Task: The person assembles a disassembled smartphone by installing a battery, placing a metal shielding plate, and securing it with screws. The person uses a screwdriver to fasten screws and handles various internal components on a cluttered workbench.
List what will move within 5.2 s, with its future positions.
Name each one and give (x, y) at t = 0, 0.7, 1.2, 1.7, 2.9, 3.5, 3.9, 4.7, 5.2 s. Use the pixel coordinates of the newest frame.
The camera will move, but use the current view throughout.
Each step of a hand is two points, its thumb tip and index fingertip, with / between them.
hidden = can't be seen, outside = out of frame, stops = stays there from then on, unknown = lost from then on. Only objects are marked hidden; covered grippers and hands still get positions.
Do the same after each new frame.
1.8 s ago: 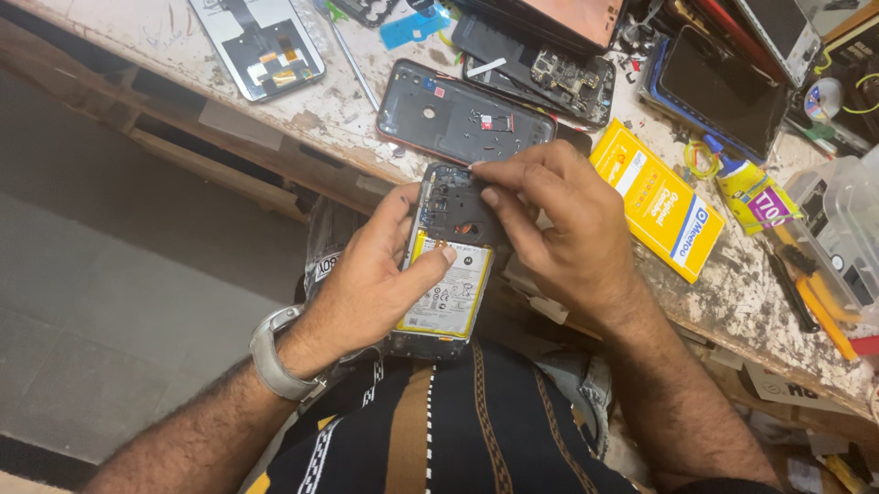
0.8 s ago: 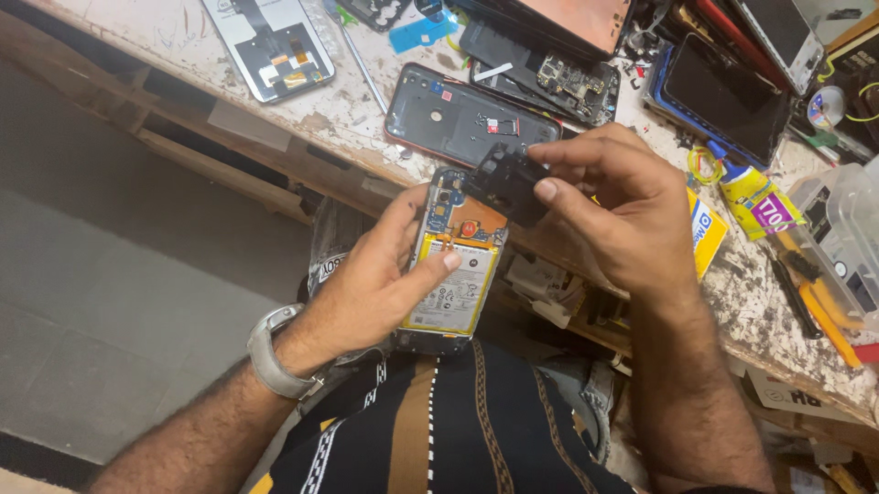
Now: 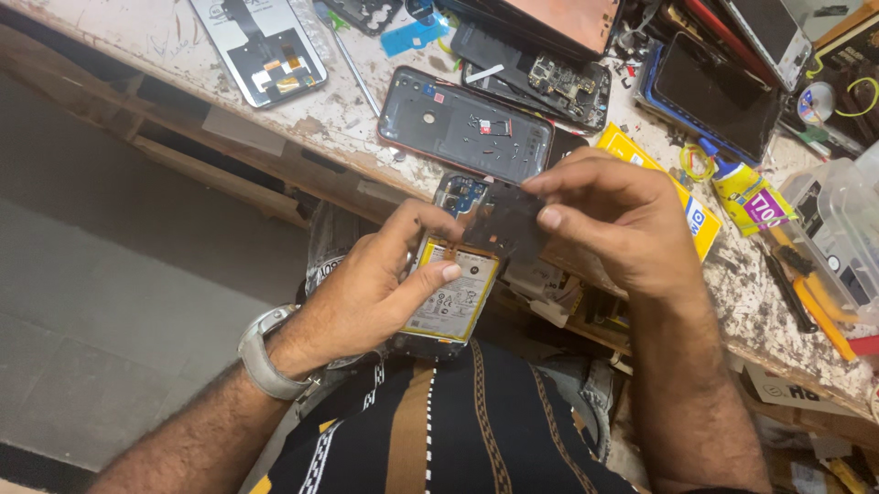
opened smartphone with exposed battery: (457, 269) (454, 265) (447, 262) (457, 245) (454, 251) (456, 245) (455, 251) (463, 256) (467, 257)
black shielding plate: (505, 221) (494, 224) (493, 213) (513, 260) (503, 226) (500, 239) (508, 247) (553, 205) (478, 213)
red fingerprint sensor with flex cable: (455, 238) (449, 245) (458, 229) (467, 216) (466, 218) (466, 217) (467, 217) (476, 235) (479, 231)
left hand: (454, 267)/(454, 232) (449, 266)/(443, 208) (443, 261)/(438, 202) (452, 251)/(446, 180) (449, 251)/(449, 188) (453, 254)/(455, 194) (454, 250)/(450, 189) (455, 251)/(467, 221) (458, 255)/(449, 173)
right hand: (546, 214)/(538, 184) (534, 219)/(522, 193) (534, 216)/(525, 183) (537, 264)/(528, 254) (530, 237)/(530, 223) (524, 246)/(513, 232) (528, 256)/(520, 244) (578, 212)/(582, 202) (515, 211)/(517, 189)

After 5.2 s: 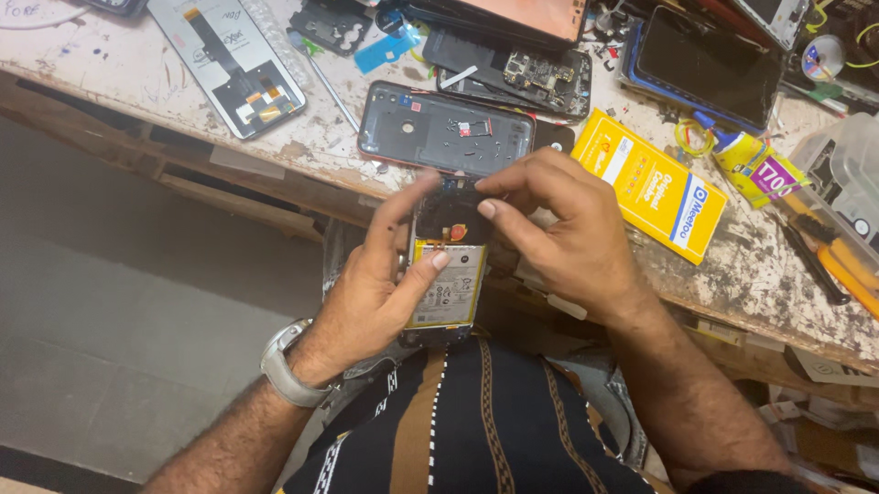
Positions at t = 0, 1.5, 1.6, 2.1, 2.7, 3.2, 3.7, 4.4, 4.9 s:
opened smartphone with exposed battery: (448, 258) (441, 267) (442, 267) (437, 261) (433, 260) stops
black shielding plate: (455, 214) (447, 214) (448, 213) (443, 206) stops
left hand: (440, 257)/(422, 178) (438, 259)/(413, 167) (435, 259)/(412, 167) (416, 238)/(395, 158) (409, 227)/(401, 161) stops
right hand: (491, 209)/(491, 187) (471, 227)/(470, 190) (473, 222)/(473, 188) (467, 242)/(466, 186) (457, 255)/(459, 184) stops

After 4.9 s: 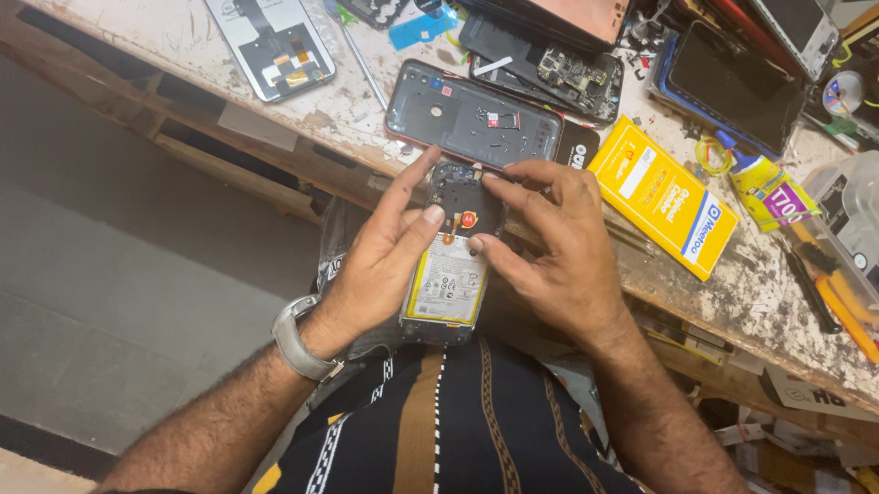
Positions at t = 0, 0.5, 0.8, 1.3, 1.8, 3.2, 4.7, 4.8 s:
opened smartphone with exposed battery: (453, 252) (458, 257) (464, 261) (468, 273) (468, 272) (482, 268) (498, 266) (493, 264)
black shielding plate: (467, 200) (474, 206) (516, 167) (489, 191) (493, 184) (510, 184) (541, 184) (542, 197)
red fingerprint sensor with flex cable: (468, 220) (478, 228) (481, 225) (488, 234) hidden (505, 240) hidden (679, 184)
left hand: (434, 216)/(433, 150) (441, 219)/(440, 151) (452, 227)/(436, 147) (459, 232)/(478, 182) (463, 247)/(481, 172) (471, 246)/(493, 174) (485, 249)/(496, 149) (484, 245)/(485, 139)
right hand: (478, 247)/(490, 178) (510, 209)/(513, 189) (556, 170)/(570, 151) (519, 181)/(516, 164) (489, 251)/(482, 234) (510, 246)/(501, 218) (553, 232)/(568, 181) (554, 246)/(566, 200)

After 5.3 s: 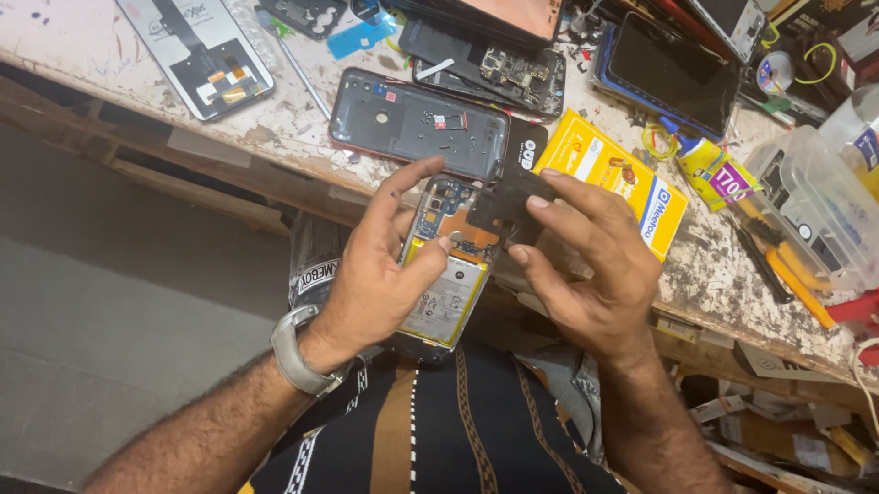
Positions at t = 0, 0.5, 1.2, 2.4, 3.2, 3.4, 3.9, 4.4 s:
black shielding plate: (511, 203) (518, 205) (476, 209) (469, 211) (475, 214) (477, 213) (471, 213) (478, 223)
left hand: (447, 244)/(436, 160) (444, 243)/(431, 159) (452, 254)/(444, 153) (432, 221)/(450, 166) (435, 235)/(451, 163) (442, 253)/(451, 162) (437, 224)/(457, 170) (461, 267)/(455, 165)
right hand: (514, 248)/(541, 204) (514, 241)/(539, 194) (495, 254)/(513, 205) (491, 257)/(506, 208) (500, 261)/(500, 220) (502, 258)/(500, 220) (501, 254)/(493, 219) (511, 252)/(502, 230)

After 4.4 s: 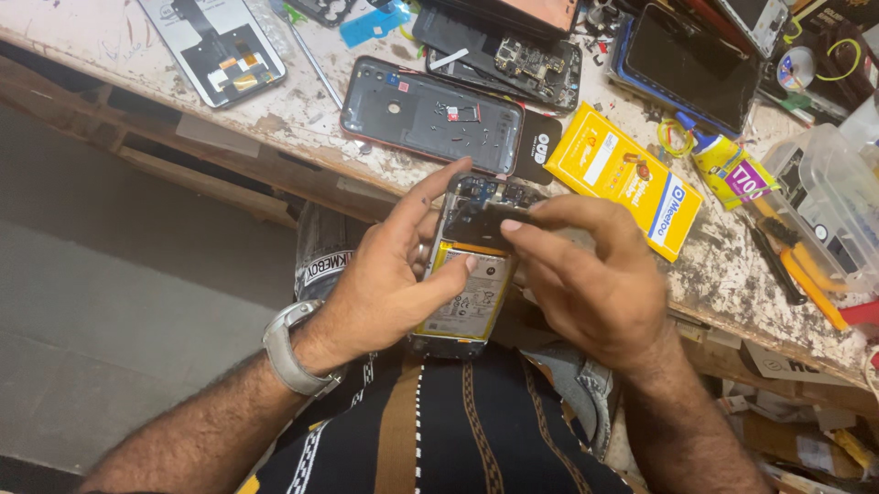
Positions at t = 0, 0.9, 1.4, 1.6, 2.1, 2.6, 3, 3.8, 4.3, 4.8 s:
black shielding plate: (488, 220) (488, 219) (595, 150) (598, 147) (576, 145) stops
red fingerprint sensor with flex cable: (640, 167) (640, 167) (640, 167) (640, 167) (640, 167) (630, 168) (511, 231) (479, 242) stops
left hand: (470, 264)/(466, 159) (471, 263)/(468, 160) (469, 257)/(458, 153) (469, 260)/(456, 152) (462, 255)/(447, 147) (463, 247)/(445, 144) (462, 253)/(462, 153) (464, 246)/(468, 160) (464, 252)/(471, 163) (460, 245)/(473, 171)
right hand: (521, 250)/(514, 227) (538, 229)/(530, 213) (631, 159)/(642, 138) (626, 156)/(629, 134) (690, 163)/(690, 146) (638, 176)/(654, 170) (544, 244)/(543, 225) (497, 258)/(515, 246) (495, 256)/(507, 244) (494, 261)/(502, 244)

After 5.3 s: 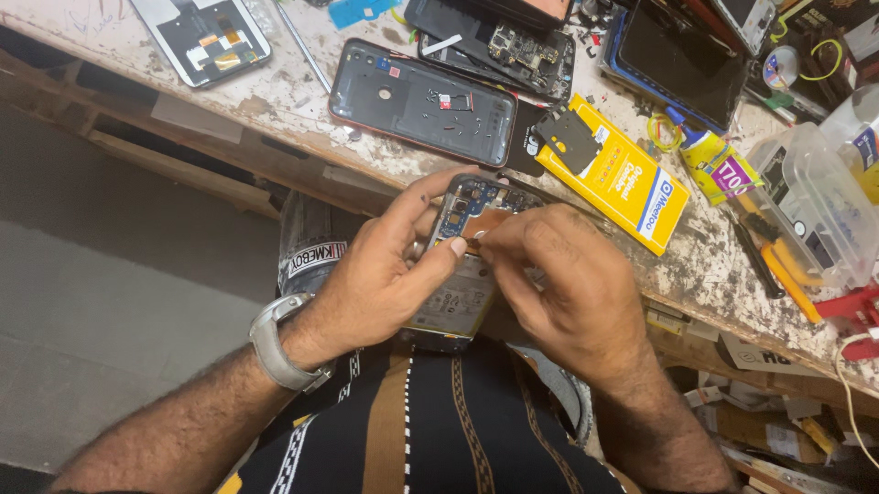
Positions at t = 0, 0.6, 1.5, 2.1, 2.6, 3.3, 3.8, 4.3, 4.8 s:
black shielding plate: (569, 140) (569, 140) (569, 140) (569, 138) (501, 195) (470, 198) (479, 200) (514, 204) (502, 220)
red fingerprint sensor with flex cable: (474, 243) (466, 244) (481, 228) (477, 217) (461, 221) (473, 223) (476, 222) (476, 226) (469, 247)
left hand: (456, 244)/(471, 169) (446, 244)/(462, 176) (456, 243)/(465, 160) (456, 247)/(462, 154) (450, 242)/(456, 156) (453, 251)/(451, 139) (452, 247)/(453, 143) (450, 250)/(454, 147) (446, 252)/(458, 192)
right hand: (496, 256)/(495, 237) (487, 260)/(485, 239) (546, 214)/(557, 201) (564, 176)/(590, 140) (512, 238)/(547, 187) (489, 245)/(503, 204) (502, 238)/(509, 181) (549, 223)/(552, 181) (537, 240)/(536, 196)

